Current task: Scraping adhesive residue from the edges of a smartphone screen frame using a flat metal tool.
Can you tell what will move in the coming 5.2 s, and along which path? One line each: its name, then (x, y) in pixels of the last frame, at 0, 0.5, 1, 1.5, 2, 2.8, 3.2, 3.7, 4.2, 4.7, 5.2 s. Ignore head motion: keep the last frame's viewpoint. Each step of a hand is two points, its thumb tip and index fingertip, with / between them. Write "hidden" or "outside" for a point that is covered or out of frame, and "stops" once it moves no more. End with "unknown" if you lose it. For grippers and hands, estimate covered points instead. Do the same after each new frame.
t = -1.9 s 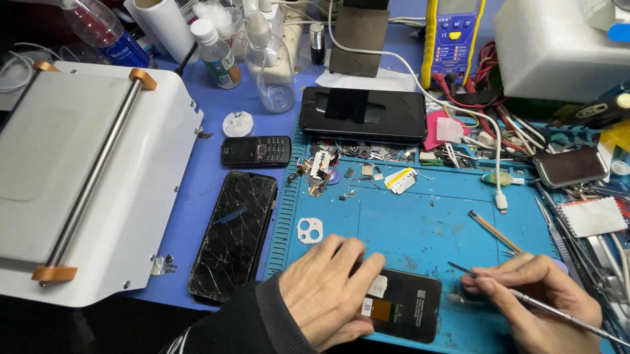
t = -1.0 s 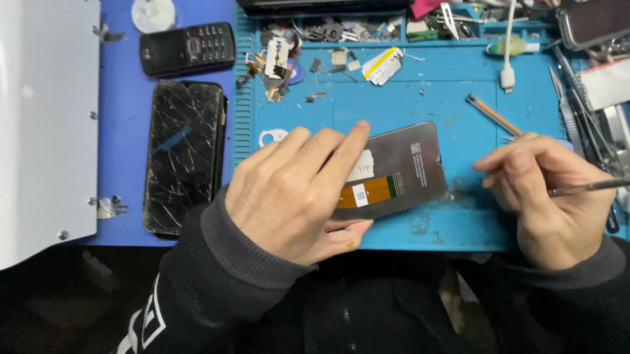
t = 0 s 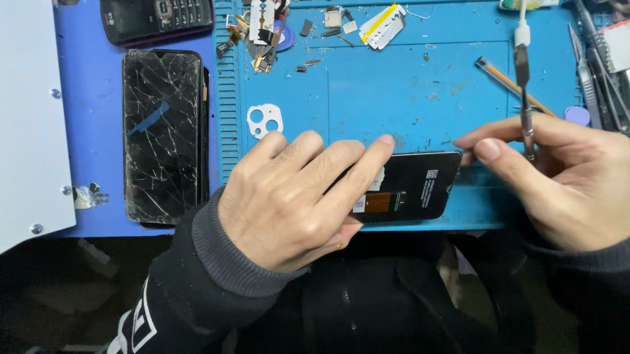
phone screen panel with orange flex cable: (360, 191) (359, 199) (360, 216) (362, 226) (370, 227) (354, 207) (351, 205) (348, 208) (325, 213) (347, 211) (345, 209)
flat metal scraping tool: (527, 123) (496, 157) (471, 134) (471, 149) (465, 145) (488, 142) (502, 139) (534, 127) (491, 147) (479, 151) (467, 146)
left hand: (351, 225)/(383, 136) (340, 225)/(391, 152) (356, 250)/(387, 166) (352, 253)/(392, 174) (344, 238)/(400, 175) (347, 236)/(384, 157) (351, 238)/(372, 152) (333, 252)/(368, 158) (331, 246)/(340, 150) (339, 242)/(370, 159) (349, 257)/(365, 153)
right hand: (489, 137)/(474, 133) (467, 184)/(465, 180) (445, 171)/(451, 167) (447, 186)/(456, 182) (449, 180)/(462, 181) (448, 176)/(453, 169) (455, 173)/(455, 162) (474, 150)/(477, 137) (457, 167)/(453, 147) (443, 174)/(448, 171) (444, 164)/(444, 155)

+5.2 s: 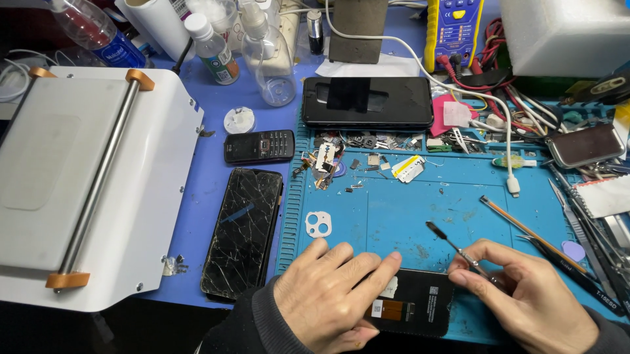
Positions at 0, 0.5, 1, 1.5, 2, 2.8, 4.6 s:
phone screen panel with orange flex cable: (379, 297) (380, 318) (387, 323) (381, 307) (384, 306) (381, 318) (351, 300)
flat metal scraping tool: (475, 265) (496, 263) (482, 283) (495, 280) (510, 279) (558, 274) (548, 264)
left hand: (381, 341)/(393, 256) outside/(391, 273) (385, 343)/(402, 283) (377, 345)/(401, 271) (383, 342)/(403, 270) (381, 345)/(392, 278) (349, 340)/(360, 266)
right hand: (458, 279)/(458, 271) (467, 276)/(469, 267) (463, 293)/(450, 280) (483, 289)/(466, 273) (478, 298)/(484, 280) (531, 296)/(533, 270) (598, 312)/(569, 265)

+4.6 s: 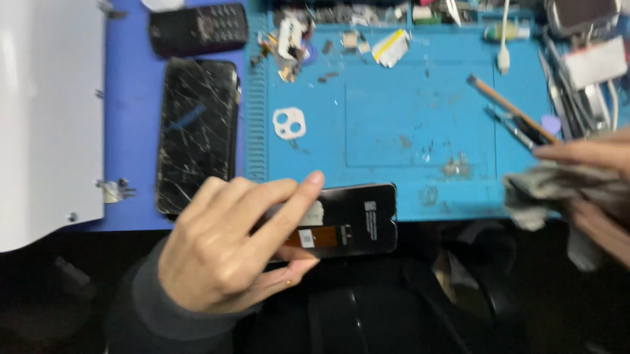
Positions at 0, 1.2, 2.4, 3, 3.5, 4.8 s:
phone screen panel with orange flex cable: (309, 224) (334, 227) (378, 172) (382, 188) (385, 182) (389, 190)
flat metal scraping tool: (520, 136) (520, 136) (520, 136) (520, 136) (520, 136) (566, 166)
crumpled gray cleaning cloth: (556, 197) (512, 250) hidden hidden hidden hidden
left hand: (311, 264)/(317, 184) (331, 260)/(344, 190) (359, 205)/(409, 135) (353, 226)/(398, 153) (353, 219)/(410, 157) (424, 249)/(433, 208)
right hand: (551, 187)/(537, 145) (515, 250)/(479, 237) (541, 129)/(542, 102) (507, 173)/(513, 157) (522, 175)/(525, 167) (518, 161)/(511, 164)

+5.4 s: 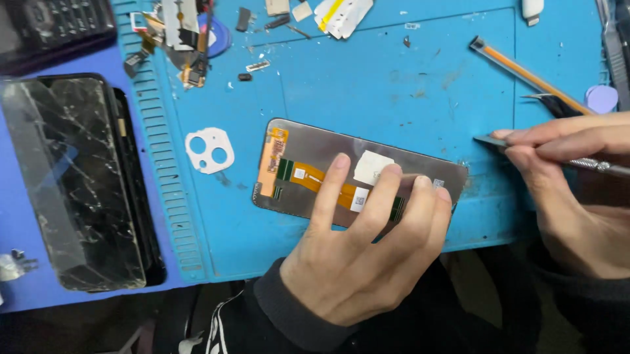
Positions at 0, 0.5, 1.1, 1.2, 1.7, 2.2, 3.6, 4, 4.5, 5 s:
flat metal scraping tool: (589, 164) (568, 187) (567, 189) (565, 190) (566, 183) (563, 180) (548, 175) (560, 167) (555, 169) (552, 169)
left hand: (424, 231)/(439, 194) (428, 219)/(426, 205) (422, 217)/(417, 210) (422, 217)/(413, 212) (422, 217)/(412, 214) (424, 218)/(416, 214) (424, 217)/(410, 221) (420, 214)/(413, 213) stops
right hand: (518, 146)/(538, 147) (509, 172)/(505, 167) (512, 171)/(500, 175) (511, 170)/(499, 174) (509, 171)/(495, 175) (505, 174)/(492, 172) (510, 170)/(516, 165) (515, 166)/(507, 170) (504, 168)/(502, 172) (498, 165)/(501, 170)

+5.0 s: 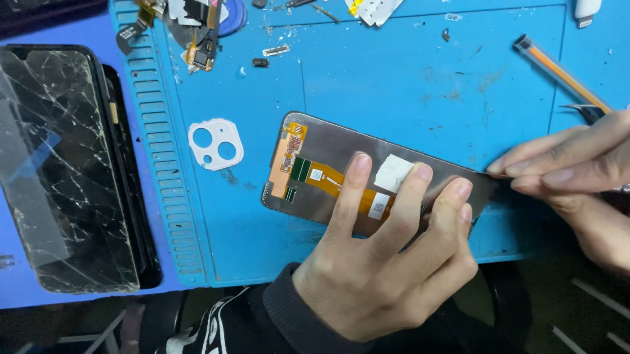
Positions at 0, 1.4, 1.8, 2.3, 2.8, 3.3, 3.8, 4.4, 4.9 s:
flat metal scraping tool: (603, 186) (612, 191) (601, 191) (599, 193) (597, 191) (592, 192) (598, 187) (598, 195) (572, 233)
left hand: (452, 230)/(443, 228) (455, 232)/(446, 225) (452, 230)/(443, 228) (456, 232)/(445, 229) (452, 232)/(442, 231) (450, 232)/(440, 232) (454, 230)/(433, 236) stops
right hand: (530, 173)/(534, 180) (557, 182)/(560, 183) (524, 172)/(524, 192) (522, 172)/(517, 187) (518, 171)/(517, 189) (516, 171)/(515, 189) (518, 176)/(517, 188) (513, 173)/(509, 183) (511, 203)/(503, 199)

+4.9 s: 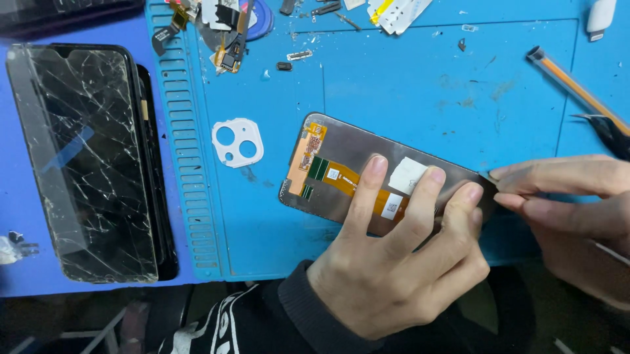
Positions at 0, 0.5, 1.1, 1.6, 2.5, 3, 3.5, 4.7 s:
phone screen panel with orange flex cable: (392, 188) (393, 190) (394, 190) (390, 190) (395, 186) (400, 200) (415, 208) (408, 196)
flat metal scraping tool: (581, 236) (604, 183) (572, 265) (606, 206) outside outside (579, 161) (549, 133)
left hand: (463, 232)/(441, 236) (466, 238)/(449, 238) (465, 241)/(450, 238) (462, 236)/(447, 234) (466, 268)/(493, 214) (436, 271)/(432, 161) (449, 272)/(499, 174) (469, 298)/(478, 171)
right hand: (519, 205)/(511, 201) (526, 174)/(525, 188) (510, 213)/(506, 209) (531, 182)/(527, 196) unknown

